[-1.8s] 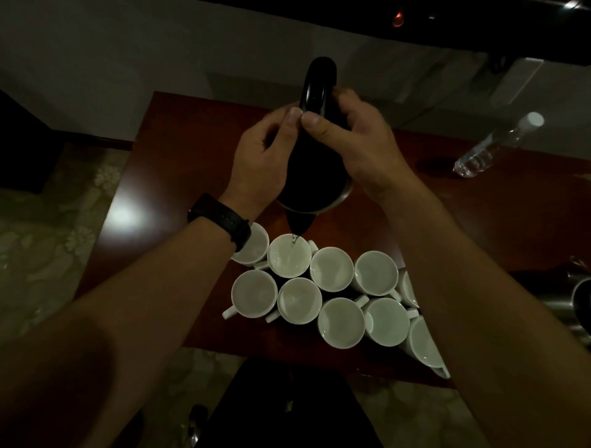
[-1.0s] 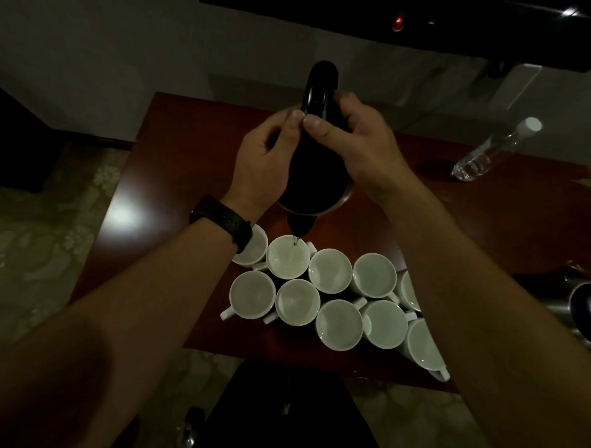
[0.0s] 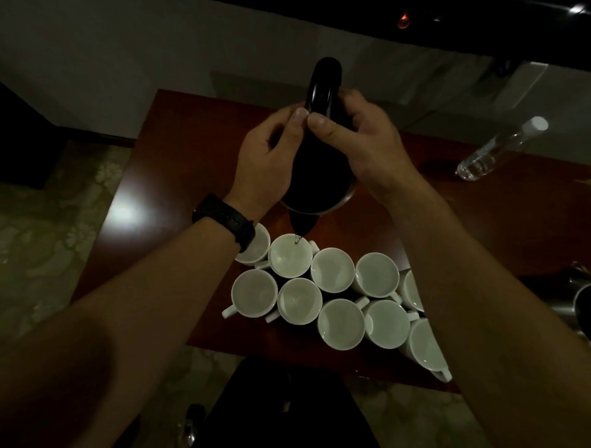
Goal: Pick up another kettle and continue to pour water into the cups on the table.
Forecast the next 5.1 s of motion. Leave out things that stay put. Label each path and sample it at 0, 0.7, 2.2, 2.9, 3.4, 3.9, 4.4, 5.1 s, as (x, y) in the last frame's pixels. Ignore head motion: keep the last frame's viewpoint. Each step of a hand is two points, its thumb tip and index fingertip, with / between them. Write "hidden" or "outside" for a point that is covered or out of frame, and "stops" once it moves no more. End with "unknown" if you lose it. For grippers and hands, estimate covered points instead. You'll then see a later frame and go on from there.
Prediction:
steel kettle with black lid and handle: (319, 162) (320, 164) (316, 164) (324, 156) (330, 193) (323, 235) (319, 227) (321, 228)
left hand: (298, 116)/(315, 121) (300, 119)/(317, 123) (296, 122)/(311, 123) (304, 106)/(324, 108) (314, 141)/(333, 146) (301, 180)/(326, 178) (298, 184)/(318, 170) (302, 189)/(318, 174)
right hand: (307, 115)/(311, 98) (309, 120)/(314, 104) (305, 122)/(311, 105) (317, 105)/(315, 104) (324, 142)/(325, 132) (311, 188)/(314, 174) (308, 191)/(309, 170) (311, 198)/(309, 171)

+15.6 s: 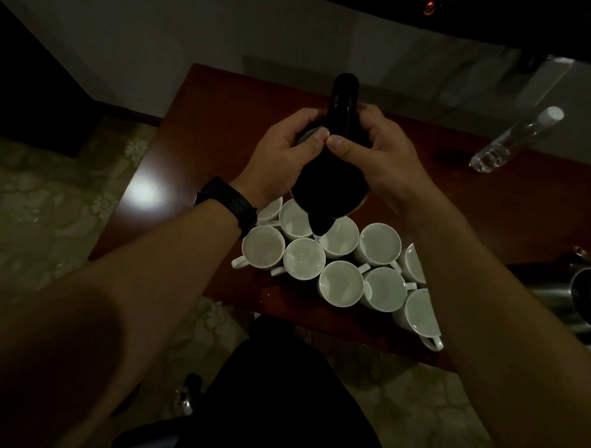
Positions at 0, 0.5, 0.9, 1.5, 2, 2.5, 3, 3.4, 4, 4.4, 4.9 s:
steel kettle with black lid and handle: (331, 167) (333, 167) (332, 170) (334, 162) (317, 121) (257, 82) (269, 91) (275, 103) (270, 110) (266, 109) (265, 110)
left hand: (323, 134)/(335, 123) (324, 133)/(336, 120) (324, 135)/(336, 117) (326, 125)/(340, 112) (302, 63)/(325, 72) (239, 18)/(261, 32) (268, 65)/(276, 48) (271, 87)/(277, 62) (269, 100)/(272, 77) (268, 106)/(271, 75) (263, 111)/(265, 79)
right hand: (327, 140)/(332, 118) (329, 139)/(332, 116) (329, 144)/(333, 121) (331, 130)/(335, 111) (316, 68)/(311, 80) (244, 10)/(256, 47) (263, 27)/(265, 42) (268, 48)/(270, 57) (260, 65)/(270, 70) (257, 71)/(262, 63) (254, 74)/(259, 63)

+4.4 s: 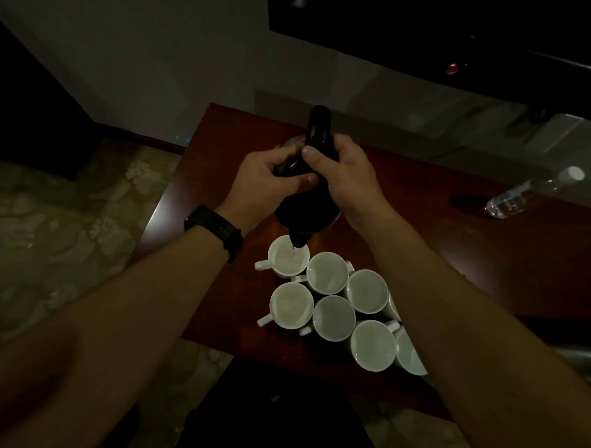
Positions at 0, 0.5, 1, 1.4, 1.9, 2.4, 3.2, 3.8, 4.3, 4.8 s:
steel kettle with black lid and handle: (309, 182) (308, 182) (305, 176) (304, 174) (304, 174) (306, 172) (306, 172) (308, 168) stops
left hand: (312, 179)/(314, 148) (306, 182)/(306, 148) (303, 178)/(302, 139) (303, 178)/(302, 146) (303, 177)/(300, 145) (304, 177)/(301, 145) (305, 179)/(300, 147) (308, 176)/(305, 142) stops
right hand: (303, 147)/(310, 140) (300, 149)/(307, 142) (300, 146)/(305, 138) (300, 144)/(305, 137) (300, 145)/(304, 136) (302, 143)/(305, 134) (301, 144)/(306, 134) (304, 139)/(308, 129) stops

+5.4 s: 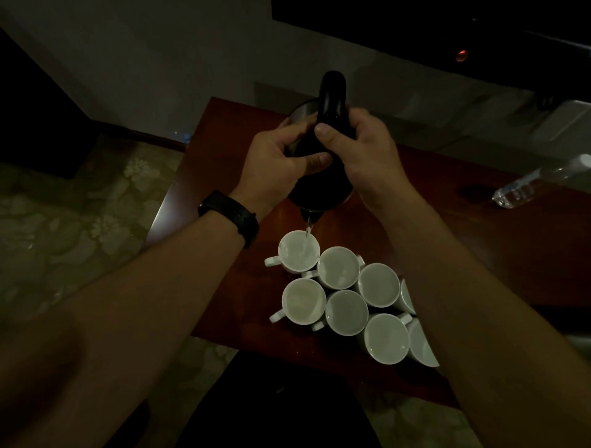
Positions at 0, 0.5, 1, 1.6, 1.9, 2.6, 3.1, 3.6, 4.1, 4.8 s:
steel kettle with black lid and handle: (321, 154) (321, 154) (322, 156) (319, 154) (319, 154) (321, 151) (325, 145) (327, 175) (329, 203) (334, 210)
left hand: (320, 164)/(313, 126) (321, 163)/(312, 125) (320, 165)/(314, 129) (317, 167)/(311, 128) (317, 166)/(310, 127) (322, 159)/(315, 123) (330, 120)/(328, 101) (333, 147)/(337, 137) (335, 183)/(336, 165) (339, 201)/(338, 174)
right hand: (317, 125)/(322, 114) (317, 125)/(322, 112) (320, 128)/(324, 115) (316, 128)/(321, 114) (316, 128)/(321, 113) (319, 124)/(321, 116) (319, 90)/(316, 105) (323, 115)/(324, 132) (318, 144)/(320, 165) (324, 165)/(327, 171)

